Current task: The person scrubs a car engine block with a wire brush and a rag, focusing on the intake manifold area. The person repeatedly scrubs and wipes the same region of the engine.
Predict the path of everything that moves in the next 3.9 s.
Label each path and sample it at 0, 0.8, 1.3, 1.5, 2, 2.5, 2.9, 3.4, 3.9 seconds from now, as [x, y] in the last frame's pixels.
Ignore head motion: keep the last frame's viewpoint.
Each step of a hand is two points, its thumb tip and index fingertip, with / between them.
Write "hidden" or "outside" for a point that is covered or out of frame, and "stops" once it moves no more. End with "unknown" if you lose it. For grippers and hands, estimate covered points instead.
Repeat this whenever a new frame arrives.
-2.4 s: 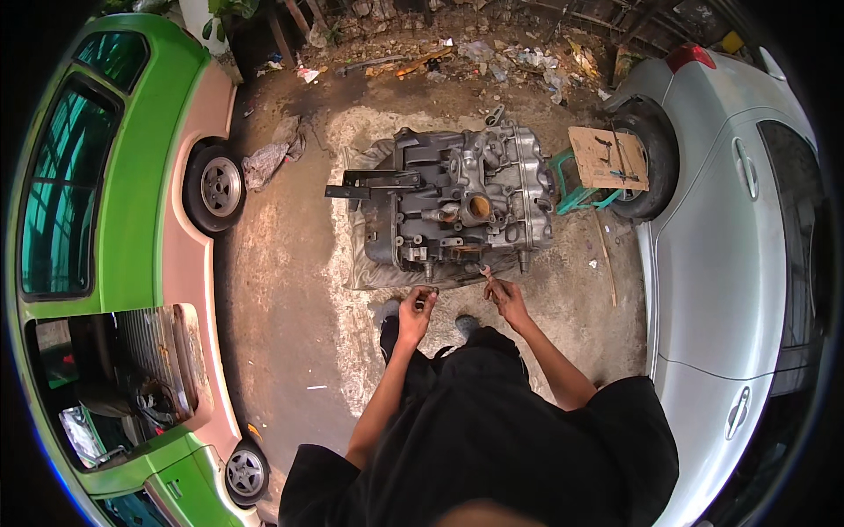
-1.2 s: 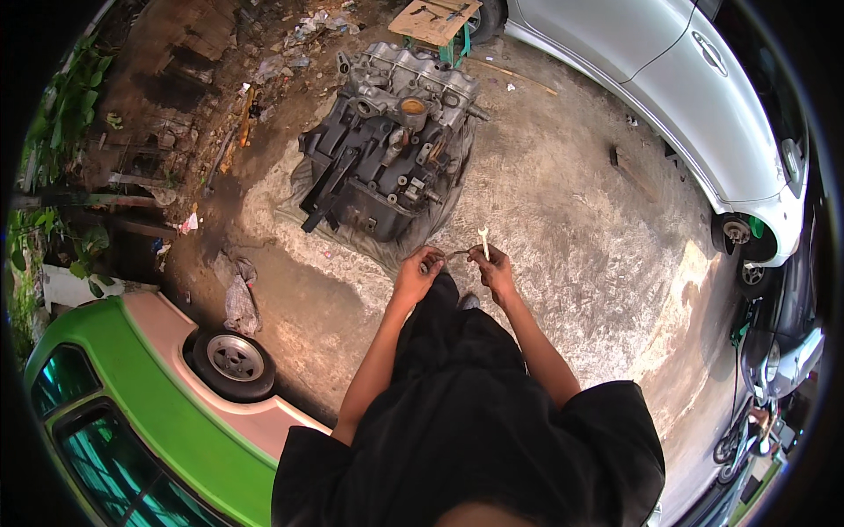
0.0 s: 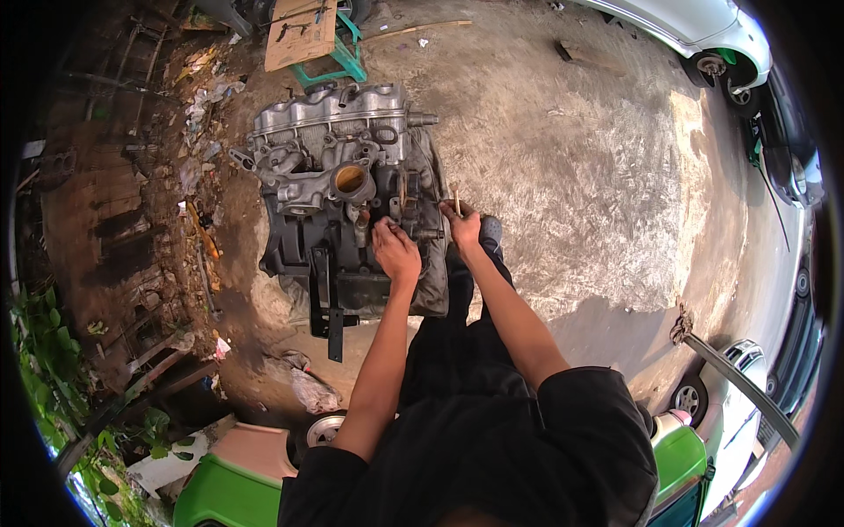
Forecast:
metal wrenches: [456, 207] [438, 196] [438, 195] [455, 207] [461, 209] [437, 212] [436, 212] [453, 207] [457, 206]
right hand: [441, 205]/[446, 205] [423, 200]/[430, 197] [434, 188]/[435, 200] [453, 204]/[455, 202] [455, 210]/[454, 202] [438, 215]/[444, 201] [435, 216]/[438, 200] [455, 213]/[454, 206] [466, 187]/[468, 194]

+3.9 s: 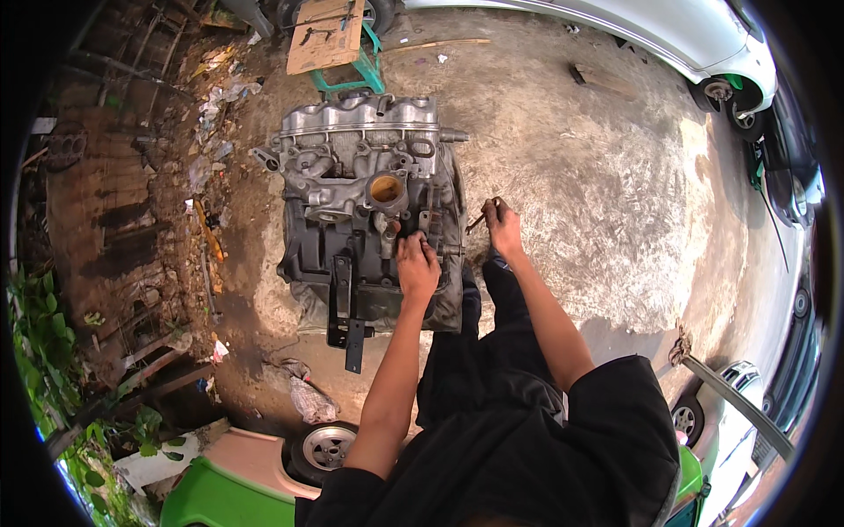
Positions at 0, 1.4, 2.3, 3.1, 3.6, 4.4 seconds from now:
metal wrenches: [480, 219] [460, 204] [457, 210] [478, 188] [465, 219] [459, 220]
right hand: [491, 200]/[491, 207] [457, 210]/[461, 205] [455, 215]/[458, 205] [485, 176]/[481, 185] [465, 227]/[466, 220] [456, 227]/[457, 214]

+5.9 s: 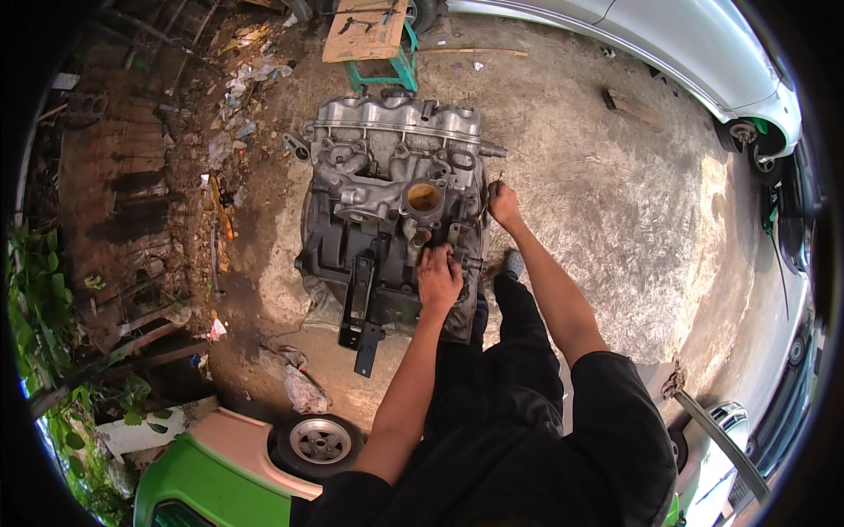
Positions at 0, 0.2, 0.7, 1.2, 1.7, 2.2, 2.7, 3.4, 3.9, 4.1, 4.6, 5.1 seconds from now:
metal wrenches: [493, 191] [504, 190] [487, 235] [485, 225] [481, 236] [486, 212] [482, 231] [505, 189] [497, 233] [491, 231] [487, 228] [482, 234]
right hand: [491, 187]/[493, 189] [506, 186]/[505, 187] [487, 243]/[487, 235] [481, 243]/[488, 224] [480, 244]/[482, 228] [484, 234]/[488, 213] [476, 248]/[476, 233] [502, 189]/[499, 191] [496, 236]/[496, 230] [489, 238]/[492, 225] [485, 235]/[487, 227] [477, 242]/[484, 228]

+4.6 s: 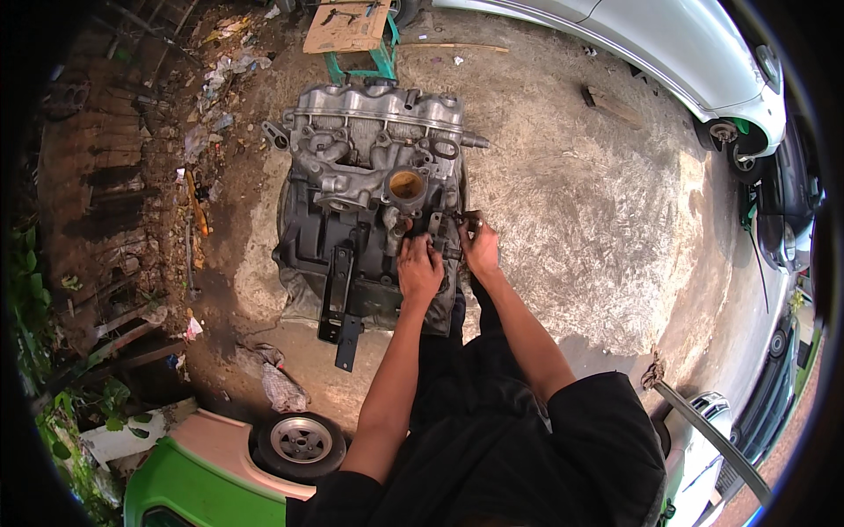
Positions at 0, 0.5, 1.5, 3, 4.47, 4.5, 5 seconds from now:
metal wrenches: [467, 219] [462, 225] [464, 193] [465, 224] [489, 187] [486, 196] [461, 226]
right hand: [464, 226]/[467, 218] [457, 233]/[463, 219] [457, 196]/[460, 200] [461, 234]/[463, 221] [488, 186]/[488, 189] [483, 194]/[484, 196] [457, 235]/[463, 226]

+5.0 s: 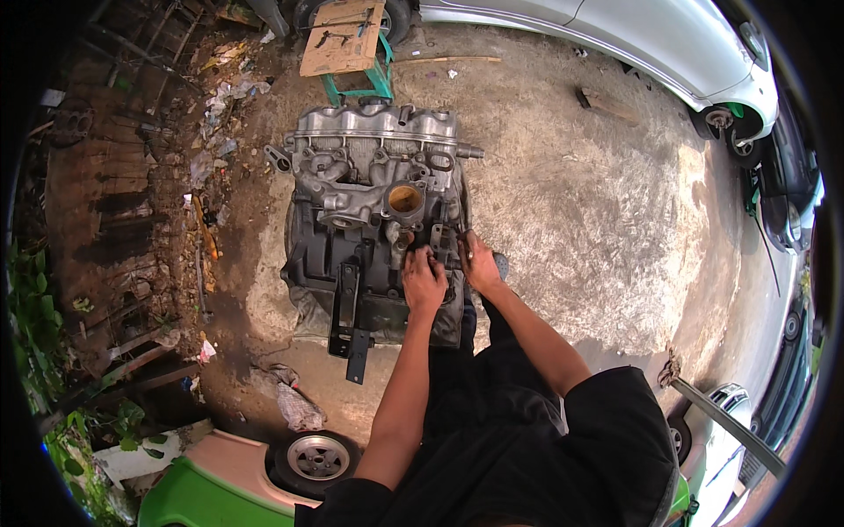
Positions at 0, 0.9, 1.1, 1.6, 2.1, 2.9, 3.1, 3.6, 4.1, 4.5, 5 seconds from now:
metal wrenches: [464, 237] [466, 205] [478, 189] [470, 236] [466, 232] [471, 236] [469, 227] [462, 226] [459, 219] [465, 207] [486, 223]
right hand: [461, 246]/[466, 236] [458, 205]/[460, 211] [469, 187]/[473, 193] [467, 237]/[469, 235] [462, 243]/[465, 232] [465, 241]/[469, 233] [463, 238]/[467, 226] [462, 238]/[465, 223] [460, 227]/[461, 215] [457, 204]/[459, 214] [488, 222]/[484, 224]

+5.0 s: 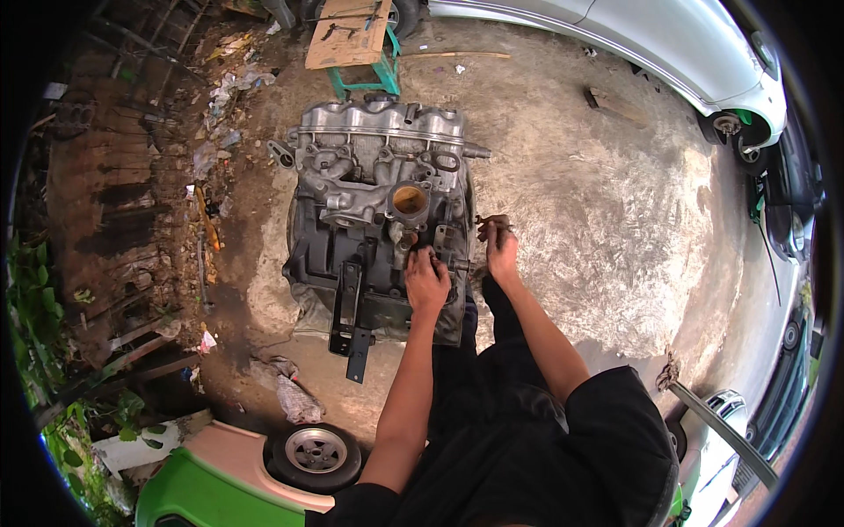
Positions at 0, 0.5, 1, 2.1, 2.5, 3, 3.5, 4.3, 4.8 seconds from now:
metal wrenches: [491, 223] [473, 232] [472, 217] [466, 202] [492, 197] [476, 231] [475, 222] [471, 211] [485, 199]
right hand: [493, 222]/[488, 224] [469, 235]/[469, 230] [466, 226]/[470, 219] [459, 209]/[463, 202] [495, 188]/[487, 195] [473, 229]/[470, 231] [470, 227]/[468, 224] [463, 217]/[465, 213] [485, 190]/[481, 199]

